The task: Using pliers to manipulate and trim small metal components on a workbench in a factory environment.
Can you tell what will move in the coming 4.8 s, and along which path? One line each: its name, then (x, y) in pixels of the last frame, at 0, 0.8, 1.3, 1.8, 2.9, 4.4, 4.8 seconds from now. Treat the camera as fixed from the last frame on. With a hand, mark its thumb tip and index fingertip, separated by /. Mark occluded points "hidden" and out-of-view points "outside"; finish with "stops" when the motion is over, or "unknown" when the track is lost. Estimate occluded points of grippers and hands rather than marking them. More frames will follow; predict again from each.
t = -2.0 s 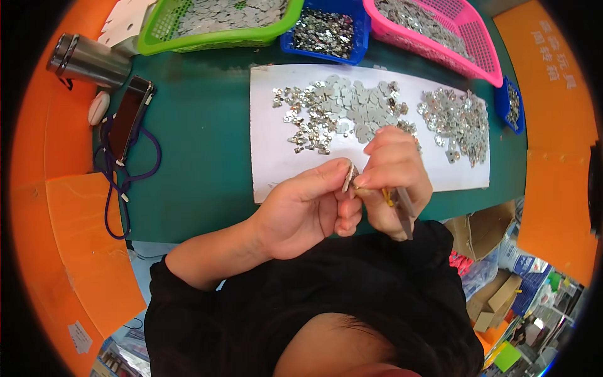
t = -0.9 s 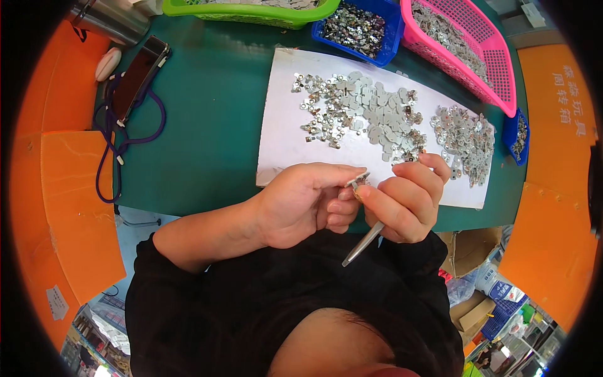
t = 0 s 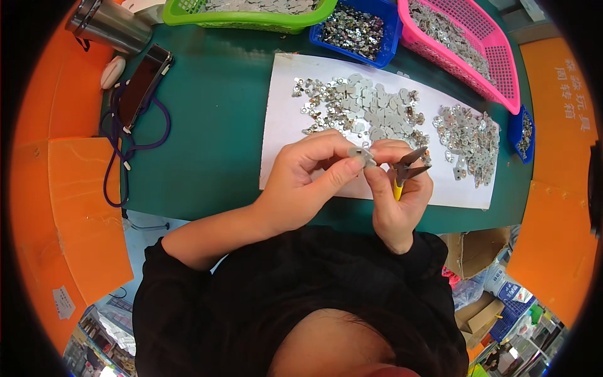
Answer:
yellow-handled needle-nose pliers: (401, 172) (397, 189) (380, 195) (381, 185) (377, 178) (364, 178) (368, 178)
small flat grey metal plate: (361, 156) (353, 176) (347, 181) (338, 170) (328, 178) (322, 158) (326, 158)
left hand: (358, 165)/(359, 166) (342, 171)/(354, 157) (332, 175)/(345, 162) (330, 166)/(334, 164) (328, 170)/(328, 161) (318, 160)/(320, 160) (325, 158)/(328, 161)
right hand: (361, 172)/(371, 156) (357, 177)/(368, 164) (359, 184)/(359, 170) (384, 187)/(368, 198) (372, 187)/(383, 149) (374, 184)/(371, 191) (376, 183)/(369, 180)

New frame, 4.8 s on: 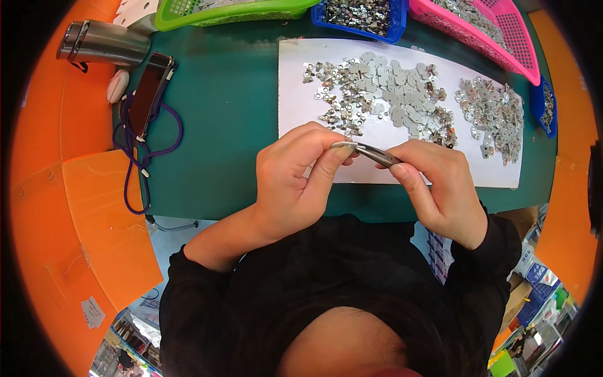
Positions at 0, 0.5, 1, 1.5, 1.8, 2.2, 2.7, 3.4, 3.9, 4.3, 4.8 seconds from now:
yellow-handled needle-nose pliers: (392, 162) (388, 162) (387, 163) (383, 156) (489, 141) (527, 148) (489, 167) (429, 145) (428, 124) (418, 143) (406, 138)
small flat grey metal plate: (344, 145) (341, 149) (338, 148) (339, 138) (481, 120) hidden hidden hidden hidden hidden hidden
small flat grey metal plate: hidden hidden hidden hidden hidden hidden hidden (375, 130) (371, 130) (374, 145) (377, 149)
small shiny metal clip: hidden hidden hidden hidden hidden hidden hidden hidden (394, 137) (382, 137) (376, 140)
left hand: (344, 145)/(347, 148) (342, 149)/(343, 151) (338, 149)/(343, 152) (340, 142)/(351, 145) (309, 114)/(319, 110) (321, 98)/(322, 91) (388, 125)/(396, 111) (375, 134)/(378, 119) (371, 142)/(373, 119) (368, 145)/(370, 136) (369, 150)/(373, 108)
right hand: (400, 167)/(393, 164) (394, 171)/(392, 166) (389, 171)/(386, 163) (393, 162)/(392, 161) (494, 151)/(487, 152) (518, 147)/(512, 139) (487, 165)/(480, 154) (436, 151)/(432, 135) (403, 131)/(396, 134) (395, 137)/(399, 132) (389, 142)/(394, 134)

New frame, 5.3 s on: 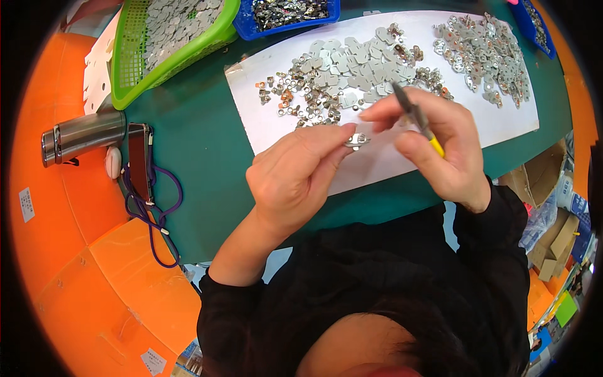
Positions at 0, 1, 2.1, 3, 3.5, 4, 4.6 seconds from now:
yellow-handled needle-nose pliers: (419, 121) (390, 137) (385, 172) (401, 137) (399, 143) (400, 155) (338, 186)
small flat grey metal plate: (356, 143) (340, 130) (330, 168) (340, 158) (348, 166) (302, 169) (250, 174)
small shiny metal clip: (360, 138) (346, 123) hidden hidden hidden hidden hidden
left hand: (345, 145)/(350, 129) (336, 138)/(343, 125) (321, 155)/(317, 159) (327, 151)/(330, 150) (336, 160)/(335, 159) (345, 170)/(339, 170) (252, 177)/(250, 175)
right hand: (390, 142)/(384, 124) (372, 153)/(380, 129) (382, 164)/(397, 210) (410, 151)/(428, 132) (394, 150)/(419, 134) (400, 165)/(419, 147) (347, 199)/(321, 154)

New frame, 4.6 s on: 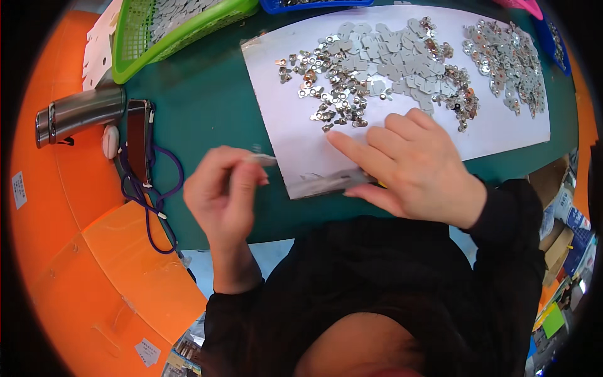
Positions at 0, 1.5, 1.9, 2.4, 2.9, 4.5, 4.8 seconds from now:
yellow-handled needle-nose pliers: (356, 178) (438, 193) (424, 180) (462, 194) (440, 168) (419, 160) (420, 156)
small flat grey metal plate: (263, 159) (363, 172) (376, 170) (403, 166) (387, 144) (364, 179) (362, 171)
left hand: (265, 163)/(262, 161) (339, 153)/(358, 172) (363, 158)/(379, 168) (380, 148)/(396, 173) (372, 138)/(381, 133) (363, 172)/(362, 160) (362, 162)/(361, 142)
right hand: (363, 192)/(341, 143) (398, 173)/(402, 173) (401, 155)/(405, 154) (401, 166)/(421, 157) (397, 150)/(403, 143) (406, 174)/(412, 128) (408, 169)/(417, 128)

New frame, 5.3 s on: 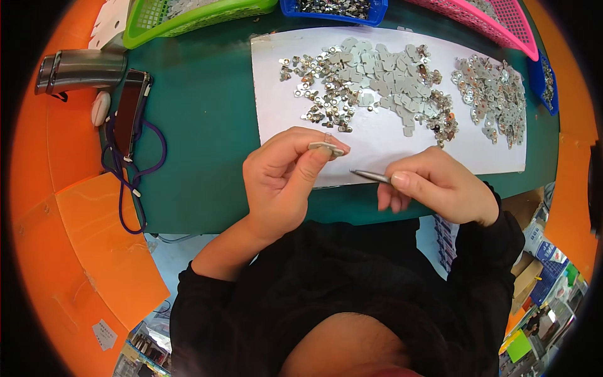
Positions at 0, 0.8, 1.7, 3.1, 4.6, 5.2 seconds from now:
yellow-handled needle-nose pliers: (388, 179) (380, 178) (372, 162) (408, 153) (435, 132) (396, 163)
small flat grey metal plate: (323, 147) (328, 159) (323, 142) (358, 154) hidden hidden
small flat grey metal plate: hidden hidden hidden hidden (407, 129) (380, 143)
left hand: (327, 151)/(336, 150) (329, 155)/(332, 157) (328, 144)/(332, 148) (348, 157)/(358, 151) (356, 162)/(372, 154) (347, 166)/(352, 161)
right hand: (390, 184)/(394, 200) (379, 164)/(385, 217) (373, 164)/(373, 174) (377, 163)/(385, 152) (430, 130)/(441, 122) (404, 166)/(401, 145)

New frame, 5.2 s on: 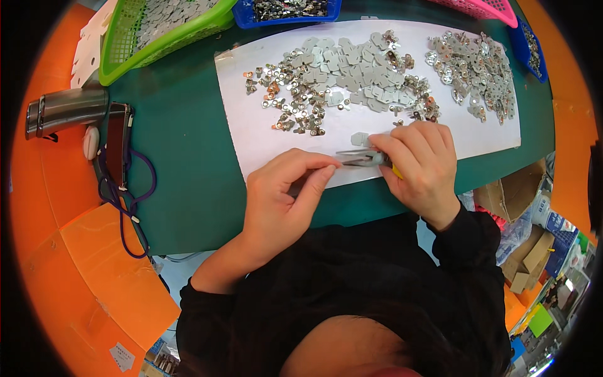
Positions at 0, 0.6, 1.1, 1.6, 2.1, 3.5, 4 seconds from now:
yellow-handled needle-nose pliers: (379, 157) (359, 102) (405, 93) (409, 108) (403, 113) (372, 151) (369, 147)
small flat grey metal plate: (360, 139) (357, 132) (364, 150) (371, 173) (344, 160) (329, 162) (312, 147)
small shiny metal clip: hidden hidden hidden (376, 110) (366, 120) (336, 155) (315, 138)
left hand: (326, 169)/(331, 162) (352, 142)/(344, 128) (355, 156)/(350, 144) (360, 180)/(359, 166) (348, 165)/(351, 154) (321, 164)/(332, 142) (305, 150)/(313, 134)
right hand: (389, 159)/(380, 139) (366, 110)/(364, 91) (385, 101)/(392, 84) (393, 111)/(398, 99) (382, 122)/(390, 111) (354, 160)/(350, 142) (357, 167)/(367, 138)

